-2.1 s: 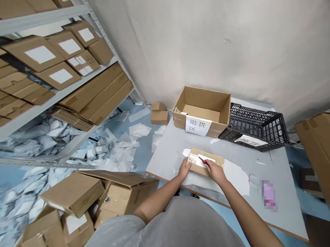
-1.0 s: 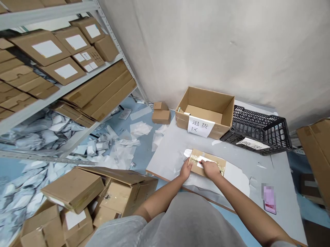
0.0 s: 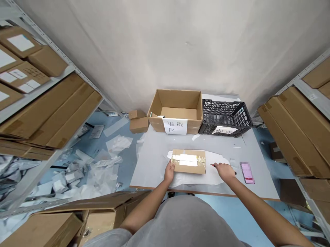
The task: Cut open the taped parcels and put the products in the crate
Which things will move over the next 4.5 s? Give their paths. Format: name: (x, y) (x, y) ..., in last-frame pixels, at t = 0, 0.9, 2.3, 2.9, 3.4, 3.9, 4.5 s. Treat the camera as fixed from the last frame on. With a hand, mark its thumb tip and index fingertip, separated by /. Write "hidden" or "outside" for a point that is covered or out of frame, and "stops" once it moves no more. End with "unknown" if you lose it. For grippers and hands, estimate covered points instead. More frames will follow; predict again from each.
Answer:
red and black utility knife: (219, 167) (214, 168) (210, 171) (210, 172) (209, 172) stops
left hand: (175, 161)/(174, 158) (184, 160)/(183, 151) (198, 161)/(199, 152) stops
right hand: (219, 168)/(217, 168) (210, 165)/(210, 168) (205, 161)/(206, 165) stops

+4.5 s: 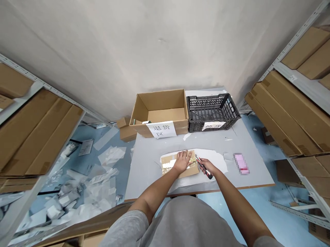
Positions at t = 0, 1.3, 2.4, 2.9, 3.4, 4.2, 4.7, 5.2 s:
red and black utility knife: (205, 169) (203, 177) (202, 174) (204, 176) (204, 170) (201, 168) (206, 175) (206, 175)
left hand: (192, 162)/(191, 152) (191, 161)/(191, 152) (193, 161)/(191, 152) (193, 162)/(191, 151) (188, 167)/(192, 162) (198, 175)/(191, 164) (198, 169)/(193, 166) (199, 168)/(194, 164)
right hand: (197, 160)/(199, 163) (197, 166)/(199, 170) (197, 165)/(198, 168) (195, 166)/(198, 169) (198, 163)/(200, 164) (196, 159)/(196, 160) (201, 168)/(202, 169) (200, 168)/(201, 170)

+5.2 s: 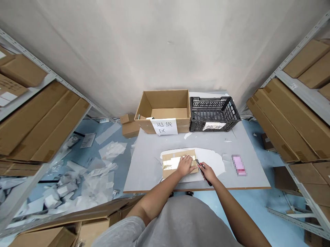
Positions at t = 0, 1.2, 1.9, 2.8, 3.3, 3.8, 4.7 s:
small taped cardboard parcel: (180, 163) (179, 162) (179, 161) (179, 158) (178, 159) (176, 155) (180, 153)
red and black utility knife: (204, 172) (205, 172) (203, 168) (205, 170) (196, 155) (191, 143) (200, 163)
left hand: (197, 166)/(192, 162) (197, 164)/(193, 161) (196, 162)/(193, 159) (194, 162)/(191, 157) (171, 164)/(168, 148) (166, 156)/(158, 155) (177, 165)/(182, 154)
right hand: (199, 165)/(199, 167) (199, 164)/(199, 166) (197, 162)/(198, 164) (200, 161)/(200, 164) (194, 158)/(197, 156) (188, 145)/(190, 143) (195, 160)/(198, 160)

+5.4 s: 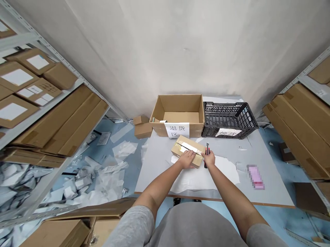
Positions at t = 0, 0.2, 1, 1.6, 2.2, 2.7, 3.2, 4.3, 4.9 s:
red and black utility knife: (207, 154) (207, 155) (206, 160) (207, 162) (207, 163) (207, 161) hidden (205, 161) (206, 165)
left hand: (194, 168)/(197, 154) (194, 167)/(196, 156) (200, 160)/(196, 157) (198, 153)/(196, 152) (198, 152)/(196, 152) (197, 150)/(195, 151) (194, 153)/(199, 144) (194, 150)/(196, 145) (194, 150)/(196, 145)

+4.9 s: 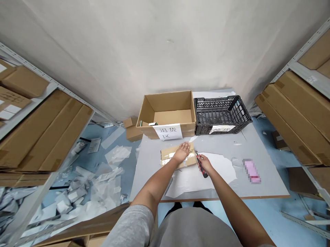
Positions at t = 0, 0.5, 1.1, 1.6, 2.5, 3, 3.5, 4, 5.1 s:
red and black utility knife: (202, 165) (197, 163) (198, 162) (198, 162) (198, 164) (195, 165) (194, 166) (203, 165) (187, 149)
left hand: (189, 151)/(190, 145) (189, 150)/(190, 144) (189, 150)/(189, 144) (189, 150)/(189, 144) (189, 150)/(190, 144) (188, 151)/(189, 145) (189, 150)/(189, 144) (177, 159)/(176, 150) (167, 153)/(165, 147)
right hand: (196, 154)/(196, 157) (193, 153)/(193, 155) (194, 153)/(193, 155) (194, 152)/(193, 154) (193, 154)/(193, 156) (192, 155)/(191, 157) (191, 156)/(191, 158) (196, 155)/(197, 157) (187, 149)/(187, 148)

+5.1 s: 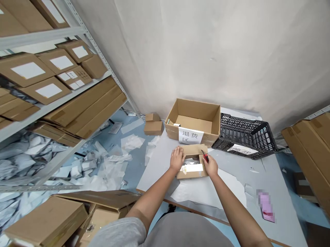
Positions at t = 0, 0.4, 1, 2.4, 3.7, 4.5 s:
red and black utility knife: (206, 158) (206, 158) (210, 179) (227, 179) (223, 182) hidden
left hand: (184, 155)/(183, 149) (187, 162)/(182, 151) (187, 178)/(181, 156) (183, 175)/(187, 173) (187, 178)/(185, 153) (186, 163)/(184, 150)
right hand: (204, 157)/(203, 157) (204, 160)/(206, 159) (209, 180)/(210, 179) (224, 170)/(224, 172) (199, 177)/(207, 159) (205, 180)/(204, 156)

